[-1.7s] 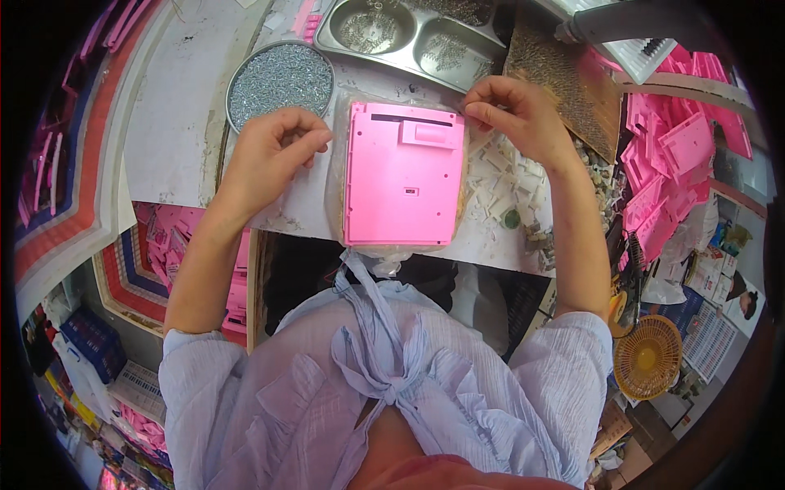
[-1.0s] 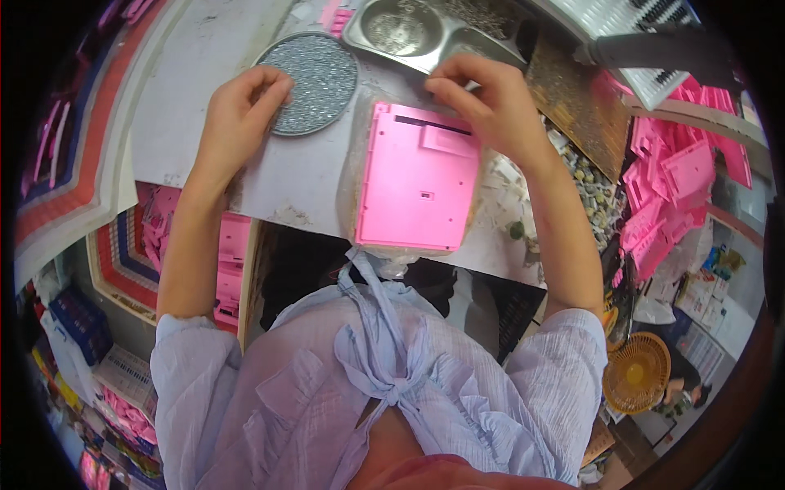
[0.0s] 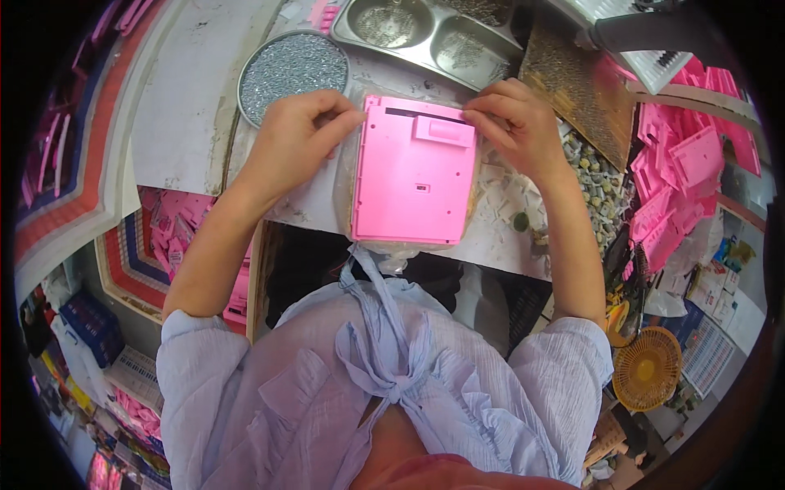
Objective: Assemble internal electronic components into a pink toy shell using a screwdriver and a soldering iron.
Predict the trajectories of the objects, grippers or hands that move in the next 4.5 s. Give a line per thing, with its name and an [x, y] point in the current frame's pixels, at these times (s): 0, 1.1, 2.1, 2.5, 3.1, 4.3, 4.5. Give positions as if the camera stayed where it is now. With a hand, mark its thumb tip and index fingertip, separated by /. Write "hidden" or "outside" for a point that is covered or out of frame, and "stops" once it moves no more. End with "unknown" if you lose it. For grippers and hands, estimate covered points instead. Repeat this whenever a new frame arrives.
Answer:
left hand: [356, 119]/[352, 124] [368, 135]/[365, 128] [276, 134]/[274, 136] [317, 167]/[304, 166] [418, 197]/[417, 188] [288, 82]/[285, 75] [281, 76]/[277, 70]
right hand: [470, 120]/[470, 108] [497, 112]/[498, 103] [309, 74]/[312, 72] [299, 42]/[307, 39] [457, 176]/[463, 168] unknown

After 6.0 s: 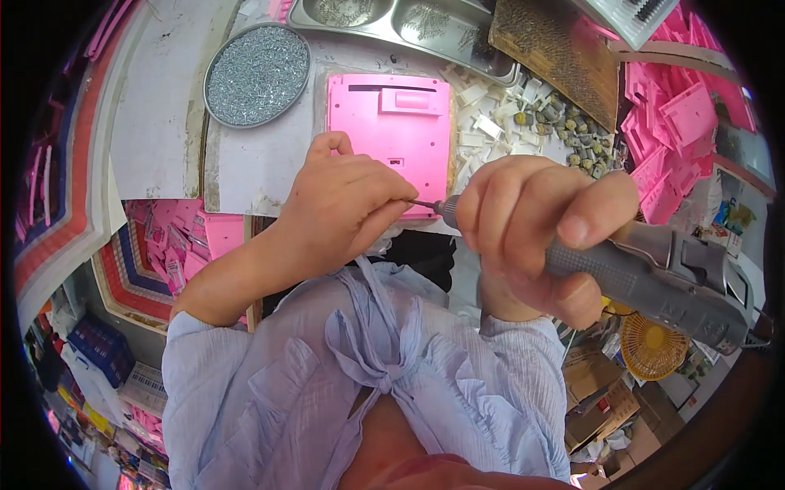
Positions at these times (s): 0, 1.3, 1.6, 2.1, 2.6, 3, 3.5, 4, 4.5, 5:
gray electric screwdriver: [607, 267] [565, 269] [547, 256] [585, 169] [568, 71] [574, 71] [585, 138] [501, 131] [468, 12] [480, 42]
left hand: [402, 206]/[404, 199] [390, 185]/[393, 179] [389, 188]/[390, 182] [387, 194]/[392, 188] [390, 198]/[392, 193] [395, 197]/[395, 189] [392, 186]/[395, 173] [363, 169]/[361, 151] [259, 85]/[255, 84] [266, 81]/[257, 83]
right hand: [580, 318]/[590, 232] [475, 273]/[492, 232] [450, 248]/[471, 216] [487, 162]/[497, 144] [465, 57]/[471, 44] [473, 59]/[471, 40] [591, 217]/[553, 93] [464, 206]/[423, 110] [353, 20]/[330, 1] [336, 43]/[350, 36]

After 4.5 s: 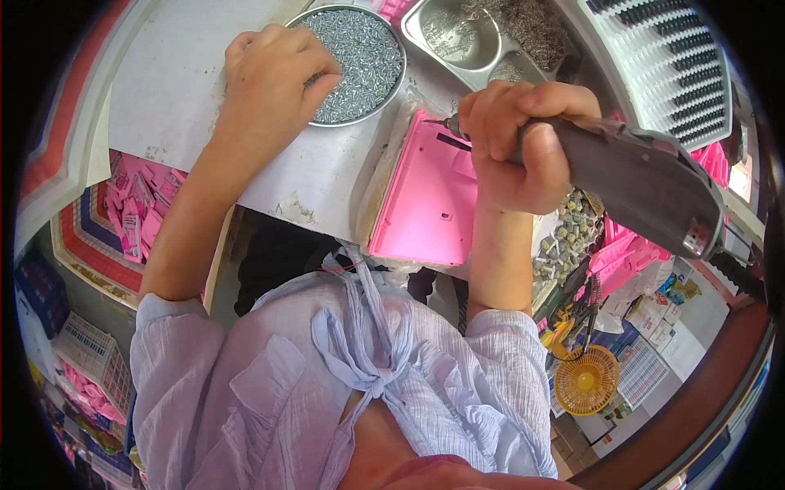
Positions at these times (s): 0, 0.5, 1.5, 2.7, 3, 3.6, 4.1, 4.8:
gray electric screwdriver: [601, 169] [605, 213] [598, 294] [550, 332] [533, 338] [560, 338] [597, 262] [596, 330]
left hand: [332, 76]/[328, 72] [344, 76]/[331, 73] [393, 212]/[397, 201] [377, 229]/[384, 221] [371, 236]/[396, 227] [381, 224]/[413, 214] [430, 227]/[460, 217] [461, 181]/[473, 151]
right hand: [540, 134]/[527, 93] [532, 162]/[530, 148] [582, 360]/[579, 297] [486, 397]/[469, 317] [458, 372]/[452, 314] [491, 352]/[496, 307] [570, 246]/[577, 211] [568, 325]/[576, 287]

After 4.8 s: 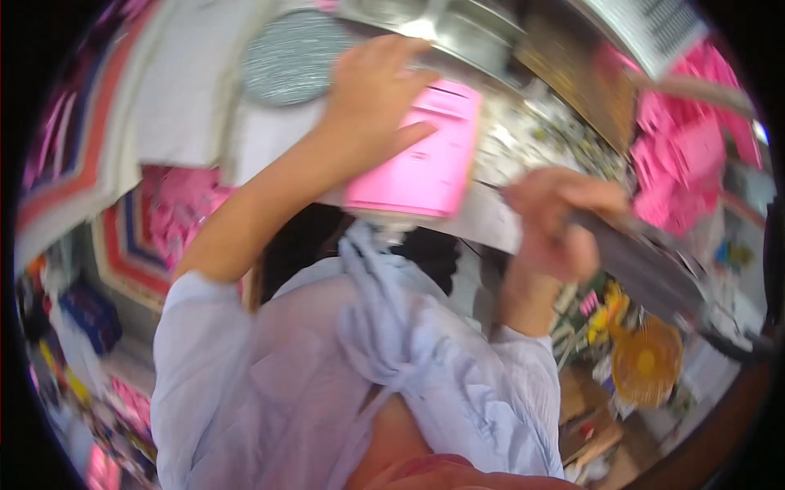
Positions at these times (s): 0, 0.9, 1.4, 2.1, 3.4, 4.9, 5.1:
gray electric screwdriver: [623, 257] [654, 185] [660, 193] outside stops
open pink toy shell with circuit board: hidden hidden hidden [410, 69] [413, 145] [412, 150] [421, 149]
left hand: [436, 126]/[437, 94] [148, 134]/[153, 131] unknown
right hand: [571, 240]/[570, 189] [625, 186]/[615, 124] [632, 208]/[638, 123] [472, 80]/[441, 50] [416, 293]/[392, 259] outside outside

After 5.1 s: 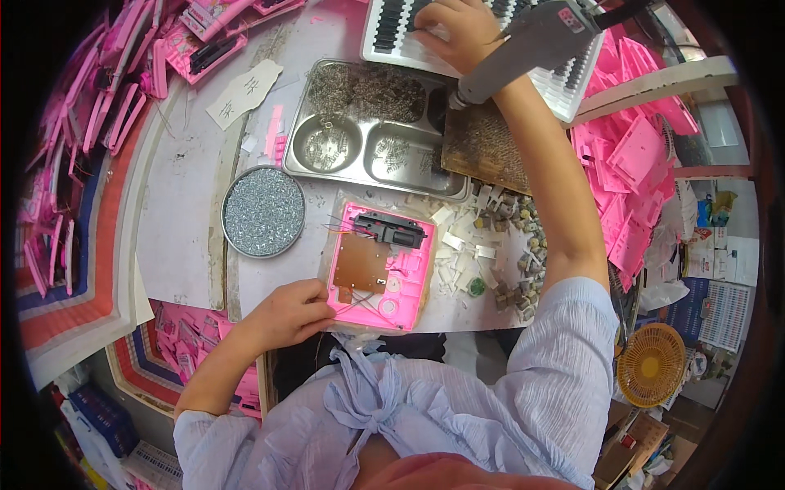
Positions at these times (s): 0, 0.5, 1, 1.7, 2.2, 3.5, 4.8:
white plastic latch: hidden hidden hidden hidden [487, 251] [417, 195] [427, 341]
left hand: [329, 327]/[327, 316] [334, 322]/[331, 313] [331, 324]/[331, 313] [340, 290]/[341, 277] [411, 139]/[410, 134] [380, 164]/[360, 193] [404, 323]/[418, 313]
right hand: [426, 29]/[426, 20] [506, 26]/[499, 20] [399, 306]/[398, 297] [478, 250]/[484, 244] [499, 263]/[501, 248] [400, 194]/[412, 182] [430, 348]/[426, 321]

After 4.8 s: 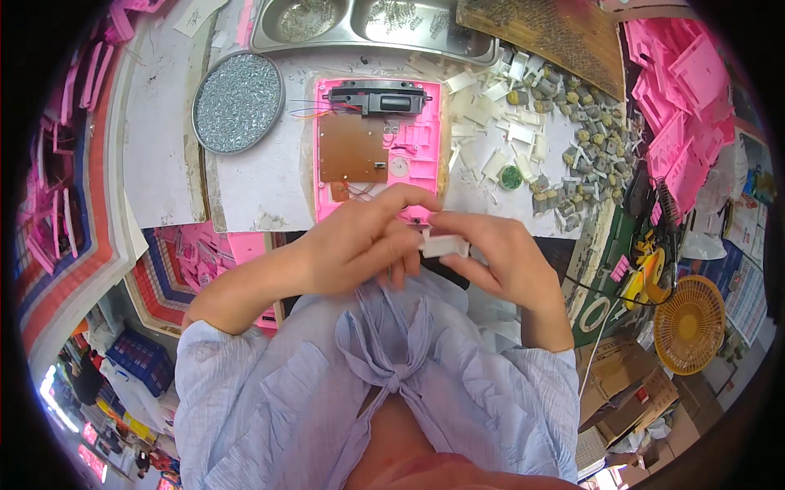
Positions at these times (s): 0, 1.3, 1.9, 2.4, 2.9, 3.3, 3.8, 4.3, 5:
white plastic latch: [443, 245] [424, 169] [406, 167] [417, 169] [421, 168] [426, 168] stops
small gray solenoid with yellow end: hidden hidden hidden [543, 106] [519, 133] [523, 212] [521, 225] [528, 218] [529, 181]
left hand: [408, 219]/[431, 207] [381, 152]/[384, 146] [380, 154]/[380, 148] [378, 157]/[378, 151] [511, 145]/[502, 132] [521, 210]/[504, 200] [526, 13]/[529, 11] [528, 27]/[525, 21] [564, 23]/[558, 16]
right hand: [446, 254]/[440, 219] [449, 188]/[442, 166] [428, 177]/[422, 161] [554, 122]/[551, 105] [521, 148]/[534, 127] [523, 221]/[531, 207] [518, 245]/[525, 207] [524, 237]/[533, 197] [530, 197]/[534, 172]

